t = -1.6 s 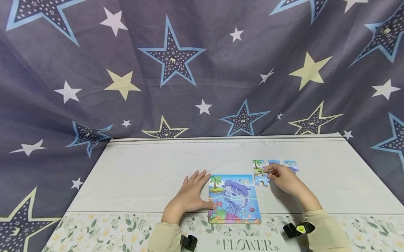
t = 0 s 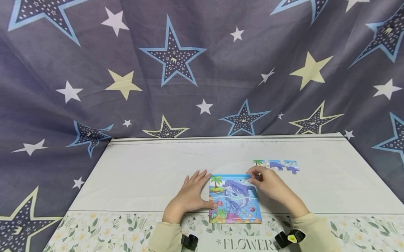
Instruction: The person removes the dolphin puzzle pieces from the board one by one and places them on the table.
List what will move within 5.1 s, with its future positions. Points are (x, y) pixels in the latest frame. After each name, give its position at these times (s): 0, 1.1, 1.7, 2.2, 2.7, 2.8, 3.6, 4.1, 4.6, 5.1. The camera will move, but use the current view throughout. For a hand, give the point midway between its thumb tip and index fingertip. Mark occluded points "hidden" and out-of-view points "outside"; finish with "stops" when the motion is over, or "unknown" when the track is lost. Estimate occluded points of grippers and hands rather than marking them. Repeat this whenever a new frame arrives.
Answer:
center puzzle piece with dolphin belly: (234, 197) (233, 195) (232, 193) (233, 192) (233, 192) (233, 192) (237, 193) (244, 190) (254, 188) (261, 185)
right hand: (243, 177) (227, 191) (227, 193) (228, 193) (229, 191) (229, 190) (232, 183) (240, 180) (249, 177) (257, 174)

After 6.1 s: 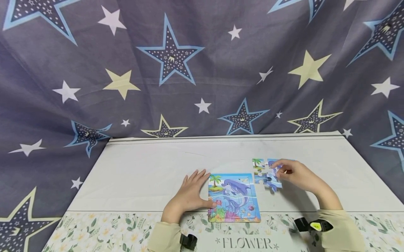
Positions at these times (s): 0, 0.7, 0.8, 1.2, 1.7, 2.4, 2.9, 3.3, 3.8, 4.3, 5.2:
right hand: (269, 171) (275, 170) (275, 170) (274, 169) (274, 170) (273, 167) (264, 168) (257, 171) (249, 177) (242, 184) (238, 194)

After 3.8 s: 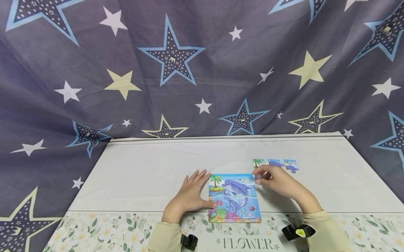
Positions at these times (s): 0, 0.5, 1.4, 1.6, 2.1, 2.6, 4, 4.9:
blue edge puzzle piece with dolphin tail: (248, 197) (248, 197) (246, 195) (245, 195) (244, 193) (246, 192) (272, 180) (284, 177)
right hand: (250, 178) (243, 184) (239, 194) (238, 194) (238, 195) (239, 195) (266, 179) (279, 176)

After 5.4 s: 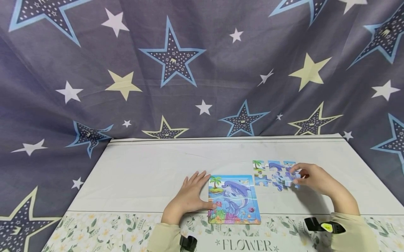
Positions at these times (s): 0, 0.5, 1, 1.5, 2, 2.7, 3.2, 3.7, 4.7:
right hand: (286, 177) (291, 178) (292, 180) (292, 179) (286, 176) (258, 176) (238, 185) (224, 199) (215, 208)

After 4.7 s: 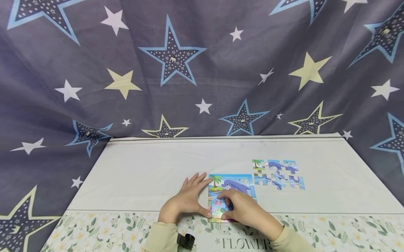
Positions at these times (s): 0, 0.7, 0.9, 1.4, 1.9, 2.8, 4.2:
corner puzzle piece with pink fish and green coral: (219, 209) (219, 208) (219, 208) (222, 204) (233, 198) (254, 188) (264, 193)
right hand: (214, 207) (216, 202) (216, 199) (218, 195) (229, 189) (251, 179) (257, 186)

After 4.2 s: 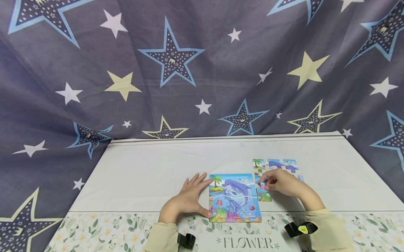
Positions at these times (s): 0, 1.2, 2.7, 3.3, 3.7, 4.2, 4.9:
right hand: (257, 185) (249, 185) (228, 211) (227, 210) (228, 210) (227, 210) (229, 203)

